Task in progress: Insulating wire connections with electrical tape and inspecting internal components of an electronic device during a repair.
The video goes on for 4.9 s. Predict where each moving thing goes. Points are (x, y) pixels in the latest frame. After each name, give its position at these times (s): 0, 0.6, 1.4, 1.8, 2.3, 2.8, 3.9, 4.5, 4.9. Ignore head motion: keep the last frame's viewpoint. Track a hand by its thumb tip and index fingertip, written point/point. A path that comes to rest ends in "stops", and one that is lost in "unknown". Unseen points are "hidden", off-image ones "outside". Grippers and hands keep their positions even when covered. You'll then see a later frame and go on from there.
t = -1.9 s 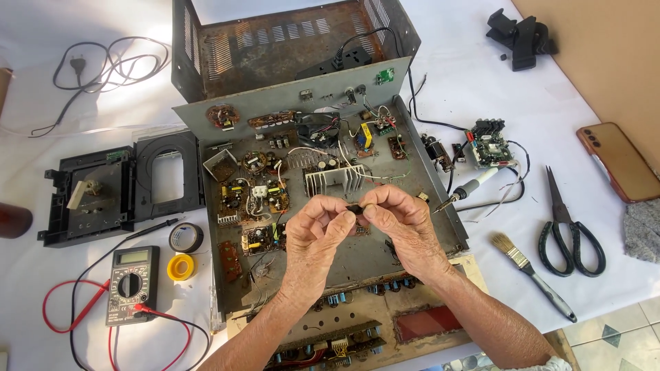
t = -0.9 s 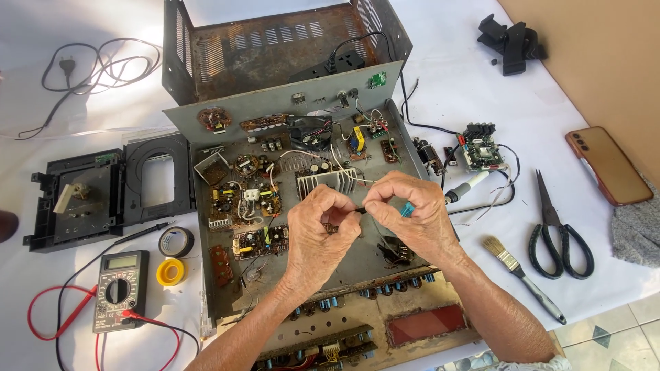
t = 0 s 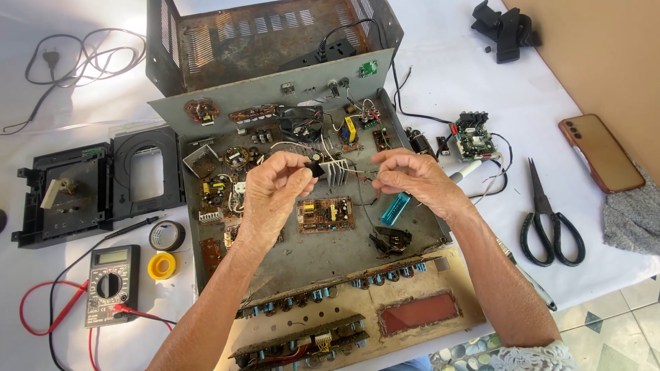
piece of black electrical tape: (316, 169) (298, 146) (330, 134) (343, 129) (357, 189) (370, 199) (415, 233) (419, 230) (396, 224)
left hand: (307, 169)/(311, 165) (294, 150)/(299, 141) (350, 146)/(347, 150) (341, 134)/(343, 141) (351, 186)/(355, 179) (367, 203)/(362, 191) (394, 248)/(395, 250) (387, 242)/(386, 245) (381, 242)/(377, 247)
right hand: (378, 176)/(377, 180) (382, 158)/(383, 159) (387, 182)/(389, 189) (394, 179)/(394, 185) (375, 190)/(372, 181) (371, 190)/(371, 191) (419, 225)/(421, 230) (421, 216)/(420, 226) (398, 212)/(401, 221)

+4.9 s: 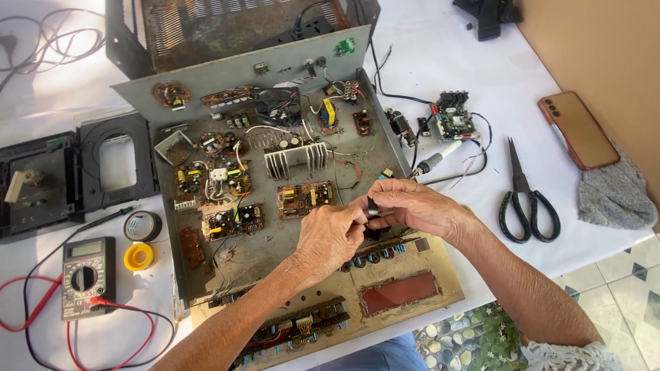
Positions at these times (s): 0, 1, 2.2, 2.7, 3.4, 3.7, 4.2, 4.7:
piece of black electrical tape: (372, 207) (375, 198) (368, 197) (382, 174) (368, 194) (363, 198) (366, 190) (369, 193)
left hand: (360, 225)/(355, 231) (353, 223)/(354, 217) (359, 220)/(358, 218) (357, 224)/(357, 222) (352, 212)/(356, 210) (357, 210)/(355, 213) (354, 219)/(358, 220) (351, 218)/(354, 212)
right hand: (374, 195)/(377, 204) (377, 189)/(378, 200) (373, 187)/(373, 200) (388, 171)/(389, 178) (375, 183)/(376, 194) (372, 187)/(374, 198) (371, 181)/(373, 195) (376, 185)/(377, 195)

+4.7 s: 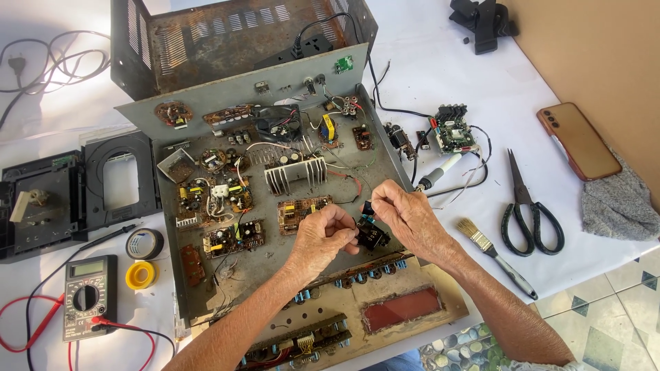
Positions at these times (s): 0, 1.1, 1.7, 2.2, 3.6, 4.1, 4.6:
piece of black electrical tape: (368, 208) (364, 212) (368, 211) (371, 207) (354, 217) stops
right hand: (375, 201)/(376, 210) (372, 201)/(373, 212) (376, 202)/(375, 213) (375, 197)/(374, 213) (357, 208)/(365, 213) (348, 215)/(355, 219) (354, 221)/(349, 222)

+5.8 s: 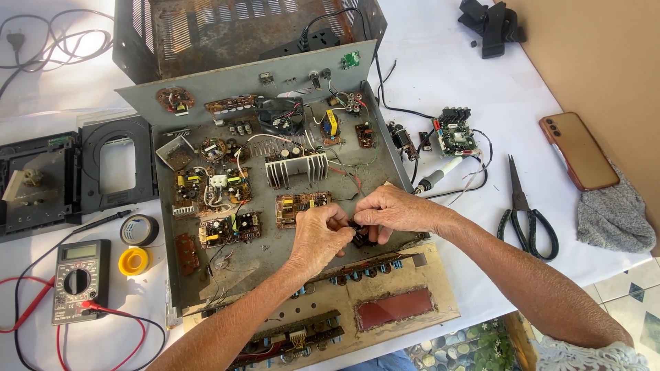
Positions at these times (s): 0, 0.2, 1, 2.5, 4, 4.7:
right hand: (353, 222)/(352, 226) (352, 220)/(352, 226) (352, 214)/(355, 230) (358, 232)/(357, 231) (358, 236)/(355, 226) (358, 227)/(356, 228)

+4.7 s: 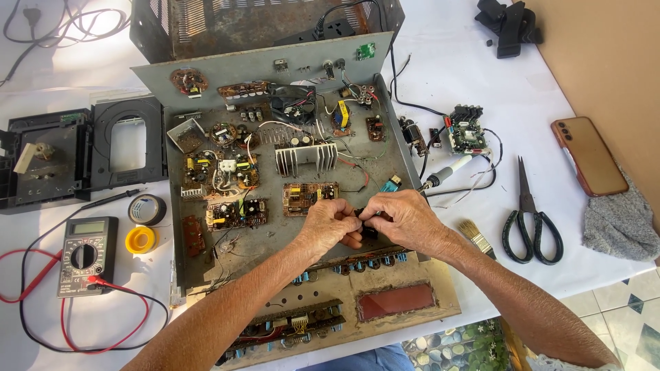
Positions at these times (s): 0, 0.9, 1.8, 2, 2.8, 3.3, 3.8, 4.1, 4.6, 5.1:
right hand: (366, 219)/(365, 219) (361, 219)/(363, 216) (366, 217)/(365, 216) (365, 219)/(364, 221) (364, 225)/(363, 221) (368, 222)/(369, 220) (369, 220)/(371, 212) (373, 215)/(379, 213) (373, 215)/(381, 220) (371, 218)/(379, 221)

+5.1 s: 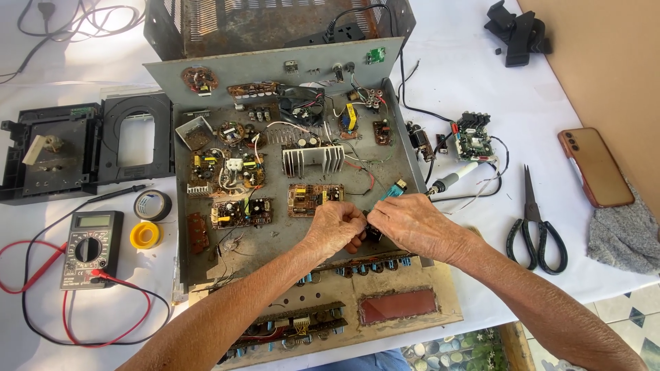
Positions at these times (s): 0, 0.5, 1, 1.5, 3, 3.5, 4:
right hand: (376, 221)/(385, 225) (377, 221)/(385, 222) (378, 221)/(377, 223) (380, 222)/(379, 221) (382, 220)/(380, 219) (386, 223)/(383, 224) (388, 214)/(388, 220)

